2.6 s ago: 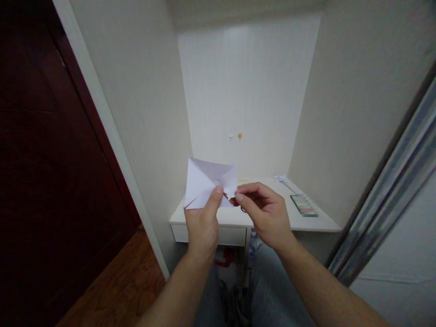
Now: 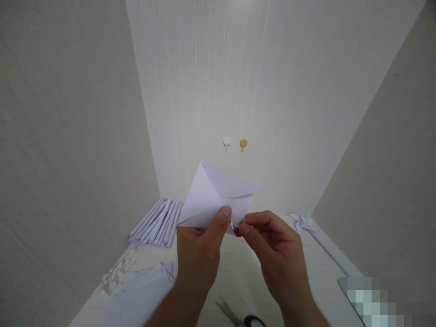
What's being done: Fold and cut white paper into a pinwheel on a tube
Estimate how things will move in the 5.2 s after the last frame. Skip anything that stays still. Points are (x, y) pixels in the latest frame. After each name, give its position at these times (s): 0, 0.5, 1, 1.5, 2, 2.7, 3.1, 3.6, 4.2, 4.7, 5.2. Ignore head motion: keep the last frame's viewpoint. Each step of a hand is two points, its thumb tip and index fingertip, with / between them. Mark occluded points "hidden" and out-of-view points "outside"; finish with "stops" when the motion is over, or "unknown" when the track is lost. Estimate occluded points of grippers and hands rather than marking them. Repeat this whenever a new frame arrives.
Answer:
white paper square with diagonal cuts: (217, 199) (216, 198) (217, 199) (217, 199) (218, 200) (229, 222) (223, 213) stops
left hand: (229, 206)/(224, 203) (229, 205)/(223, 204) (227, 205)/(225, 207) (228, 207)/(224, 202) (227, 206)/(227, 206) (232, 232)/(233, 222) (230, 212)/(229, 204) (230, 212)/(227, 205) (230, 213)/(229, 207) (231, 212)/(227, 202) (231, 213)/(228, 203)
right hand: (240, 224)/(241, 225) (241, 223)/(245, 223) (242, 222)/(249, 222) (241, 221)/(253, 217) (241, 221)/(254, 209) (259, 236)/(255, 231) (252, 236)/(246, 233) (257, 228)/(250, 224) (256, 225)/(250, 221) (261, 236)/(256, 233) (255, 228)/(254, 221)

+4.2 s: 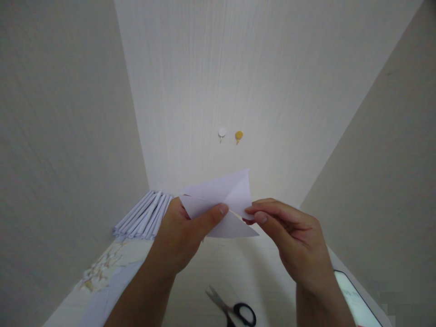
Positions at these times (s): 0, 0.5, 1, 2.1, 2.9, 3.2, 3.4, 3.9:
left hand: (228, 203)/(226, 198) (229, 203)/(224, 193) (228, 203)/(225, 194) (228, 202)/(228, 200) (228, 203)/(229, 209) (227, 204)/(228, 206) (226, 204)/(226, 210) (226, 206)/(226, 210)
right hand: (253, 215)/(248, 212) (258, 226)/(255, 223) (253, 219)/(252, 212) (252, 214)/(253, 210) (252, 213)/(254, 206) (251, 212)/(255, 204) stops

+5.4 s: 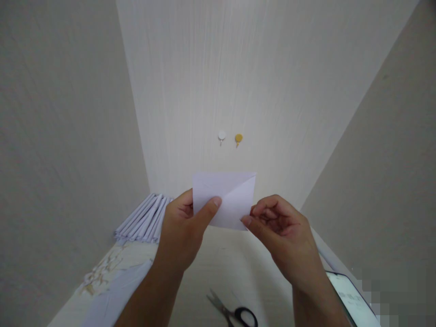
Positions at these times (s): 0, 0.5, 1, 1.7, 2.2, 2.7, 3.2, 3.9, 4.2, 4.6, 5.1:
white paper square with diagonal cuts: (223, 200) (227, 220) (222, 204) (214, 205) (219, 206) stops
left hand: (223, 197)/(221, 195) (226, 215)/(224, 213) (227, 207)/(224, 207) (219, 205)/(215, 197) (221, 205)/(218, 205) (224, 205)/(222, 202) stops
right hand: (244, 216)/(254, 215) (253, 210)/(260, 200) (248, 213)/(260, 209) (245, 231)/(245, 226) (244, 234)/(242, 233) (240, 229)/(241, 227) (242, 227)/(243, 225) stops

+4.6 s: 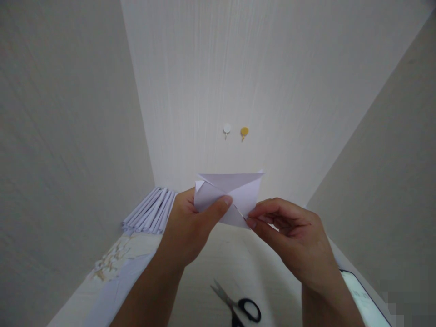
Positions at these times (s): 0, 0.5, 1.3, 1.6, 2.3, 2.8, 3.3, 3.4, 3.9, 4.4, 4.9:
white paper square with diagonal cuts: (228, 198) (228, 199) (235, 207) (238, 208) (230, 202) (226, 201) (228, 205) (228, 204) (228, 204) (230, 202) (234, 198)
left hand: (232, 196)/(229, 193) (234, 196)/(230, 195) (237, 205)/(234, 208) (239, 208)/(230, 195) (236, 201)/(232, 202) (233, 198)/(228, 195) (236, 200)/(231, 197) (236, 199)/(230, 194) (237, 202)/(230, 193) (236, 198)/(230, 196) (236, 200)/(232, 202)
right hand: (249, 220)/(250, 218) (250, 219)/(251, 219) (260, 210)/(270, 198) (259, 208)/(267, 192) (260, 211)/(265, 209) (262, 226)/(258, 224) (258, 227)/(254, 225) (258, 224)/(252, 221) (259, 223)/(255, 220) (256, 229)/(256, 228) (256, 226)/(254, 224)

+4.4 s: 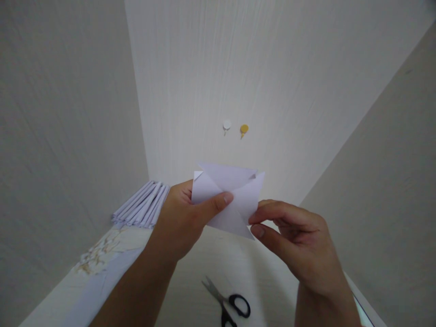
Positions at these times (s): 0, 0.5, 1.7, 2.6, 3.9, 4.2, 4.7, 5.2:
left hand: (234, 194)/(228, 191) (234, 196)/(229, 197) stops

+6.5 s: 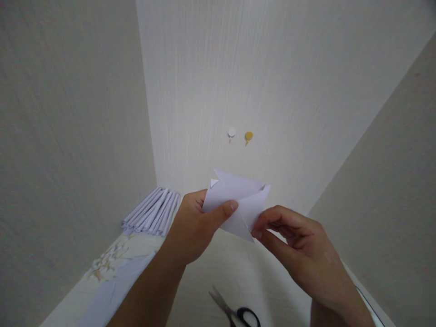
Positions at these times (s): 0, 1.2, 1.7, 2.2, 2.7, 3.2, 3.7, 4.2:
white paper square with diagonal cuts: (236, 203) outside hidden hidden outside hidden hidden hidden
black-handled scissors: (234, 312) (234, 312) (235, 310) (235, 309) (233, 310) outside outside outside

